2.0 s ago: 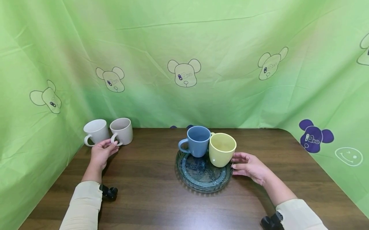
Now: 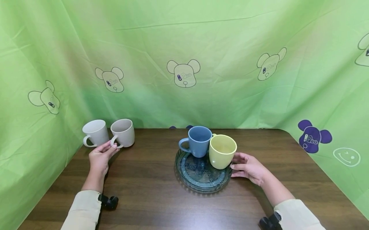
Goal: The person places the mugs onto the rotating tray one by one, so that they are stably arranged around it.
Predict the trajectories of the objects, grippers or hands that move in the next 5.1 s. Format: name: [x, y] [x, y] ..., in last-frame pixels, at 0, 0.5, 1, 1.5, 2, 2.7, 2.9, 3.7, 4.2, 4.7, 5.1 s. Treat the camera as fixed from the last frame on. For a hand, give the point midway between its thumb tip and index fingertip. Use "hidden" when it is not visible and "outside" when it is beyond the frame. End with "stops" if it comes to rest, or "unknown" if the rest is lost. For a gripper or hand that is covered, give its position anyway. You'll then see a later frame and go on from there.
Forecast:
beige mug: [123, 133] [127, 133] [132, 132] [135, 133] [140, 132] [147, 133] [149, 133] [158, 135] [166, 137] [173, 141] [178, 142]
left hand: [124, 143] [126, 144] [130, 144] [133, 145] [137, 146] [144, 147] [145, 147] [153, 148] [160, 150] [167, 152] [172, 153]
right hand: [240, 160] [241, 163] [241, 165] [242, 166] [242, 168] [242, 169] [244, 166] [243, 162] [243, 166] stops

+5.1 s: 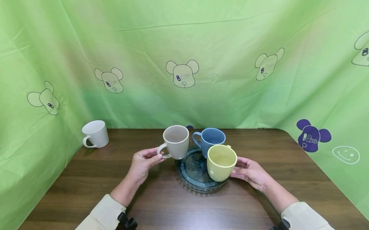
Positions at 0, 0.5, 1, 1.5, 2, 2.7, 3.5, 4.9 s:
beige mug: [176, 142] [184, 144] [186, 145] [188, 146] [188, 144] [191, 143] [199, 141] [199, 141]
left hand: [170, 152] [178, 154] [181, 154] [182, 154] [184, 152] [184, 148] [179, 147] [161, 148]

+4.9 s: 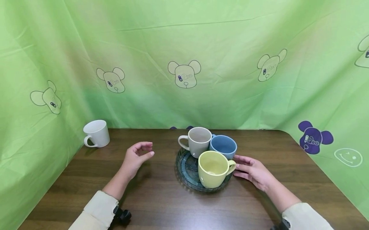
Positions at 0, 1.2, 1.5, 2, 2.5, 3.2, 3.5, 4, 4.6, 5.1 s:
left hand: [162, 148] [133, 147] [127, 146] [116, 146] [107, 146] [99, 145] [98, 144] [98, 144] [100, 144] [101, 144]

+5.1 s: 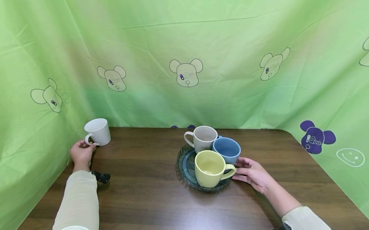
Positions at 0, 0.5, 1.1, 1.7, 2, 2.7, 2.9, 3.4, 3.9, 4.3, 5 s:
white mug: [98, 132] [98, 132] [101, 133] [107, 135] [110, 135] [116, 134] [117, 134] [122, 133] [128, 132] [131, 131] [141, 130]
left hand: [102, 143] [102, 142] [103, 144] [108, 144] [111, 144] [116, 144] [117, 143] [120, 143] [125, 142] [129, 141] [138, 140]

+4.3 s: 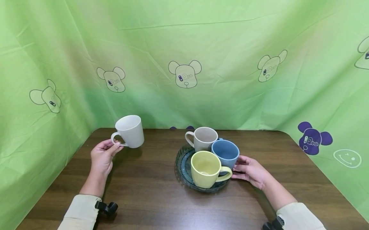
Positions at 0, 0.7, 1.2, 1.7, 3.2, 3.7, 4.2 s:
white mug: [130, 132] [140, 130] [149, 133] [159, 134] [181, 142] [186, 142] [189, 142]
left hand: [128, 141] [136, 140] [144, 142] [153, 143] [175, 151] [182, 153] [186, 156]

